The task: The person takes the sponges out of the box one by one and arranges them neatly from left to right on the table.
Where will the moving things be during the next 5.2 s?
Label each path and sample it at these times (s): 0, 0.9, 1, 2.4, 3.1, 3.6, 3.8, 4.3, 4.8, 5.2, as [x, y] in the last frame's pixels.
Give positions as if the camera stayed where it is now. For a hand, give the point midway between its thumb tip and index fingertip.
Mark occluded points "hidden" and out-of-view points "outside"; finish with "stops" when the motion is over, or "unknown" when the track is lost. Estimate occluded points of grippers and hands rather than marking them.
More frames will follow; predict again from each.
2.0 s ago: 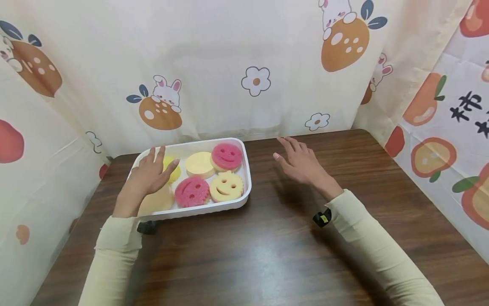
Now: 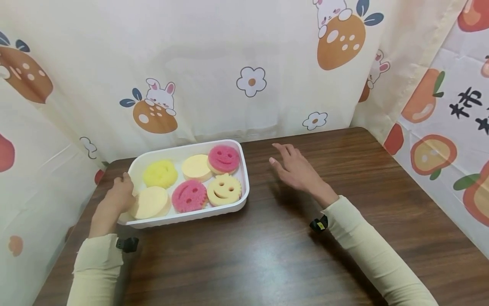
white plastic box: [185, 184] [190, 183] [190, 183] [192, 183] stops
left hand: [123, 185] [130, 183] [130, 183] [132, 186] stops
right hand: [272, 152] [263, 154] [260, 154] [226, 157] [225, 158] stops

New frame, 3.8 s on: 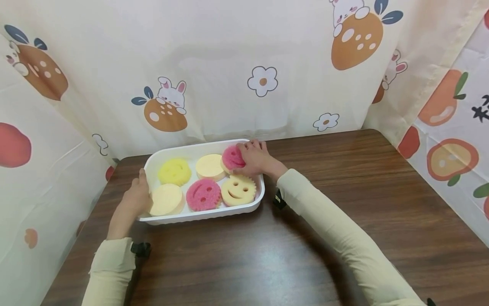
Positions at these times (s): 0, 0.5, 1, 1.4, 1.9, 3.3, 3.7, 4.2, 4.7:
pink smiley sponge: [235, 158] [234, 159] [236, 161] [237, 160] [236, 157] [247, 154] [257, 151] [267, 150] [277, 151]
right hand: [234, 159] [234, 161] [234, 161] [235, 161] [234, 155] [244, 147] [254, 142] [264, 141] [274, 141]

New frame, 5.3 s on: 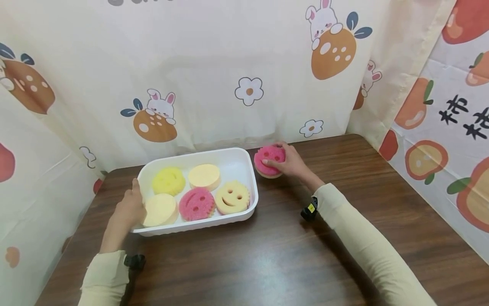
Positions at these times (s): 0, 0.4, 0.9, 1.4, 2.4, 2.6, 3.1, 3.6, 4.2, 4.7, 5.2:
right hand: [269, 153] [271, 155] [271, 159] [271, 159] [270, 157] [270, 157] [270, 157] [271, 154] [269, 150] [263, 148] [255, 150]

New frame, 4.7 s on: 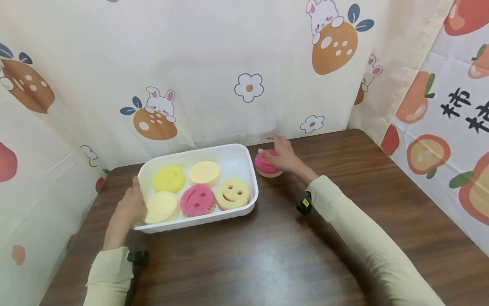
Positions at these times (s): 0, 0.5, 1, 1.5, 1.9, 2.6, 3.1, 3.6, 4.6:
right hand: [263, 145] [256, 147] [247, 153] [239, 162] [233, 165] [226, 175] [225, 182] [227, 189] [226, 192]

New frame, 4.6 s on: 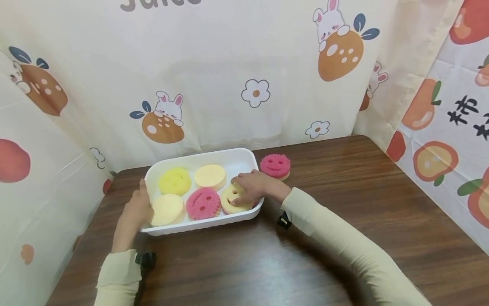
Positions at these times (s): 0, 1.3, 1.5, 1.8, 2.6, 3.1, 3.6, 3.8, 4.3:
pale yellow smiley sponge with pink underside: [237, 198] [235, 195] [235, 194] [235, 193] [234, 186] [238, 181] [242, 178] [244, 173] [252, 173]
right hand: [231, 195] [228, 186] [229, 186] [229, 187] [229, 181] [233, 175] [237, 171] [241, 166] [248, 163]

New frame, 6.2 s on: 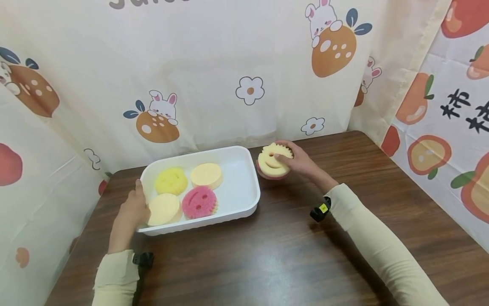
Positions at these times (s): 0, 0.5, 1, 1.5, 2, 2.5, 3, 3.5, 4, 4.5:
pale yellow smiley sponge with pink underside: [275, 161] [285, 159] [294, 158] [302, 158] [304, 158] stops
right hand: [276, 149] [287, 147] [297, 146] [305, 145] [309, 145] [312, 147] [311, 149] [309, 150] stops

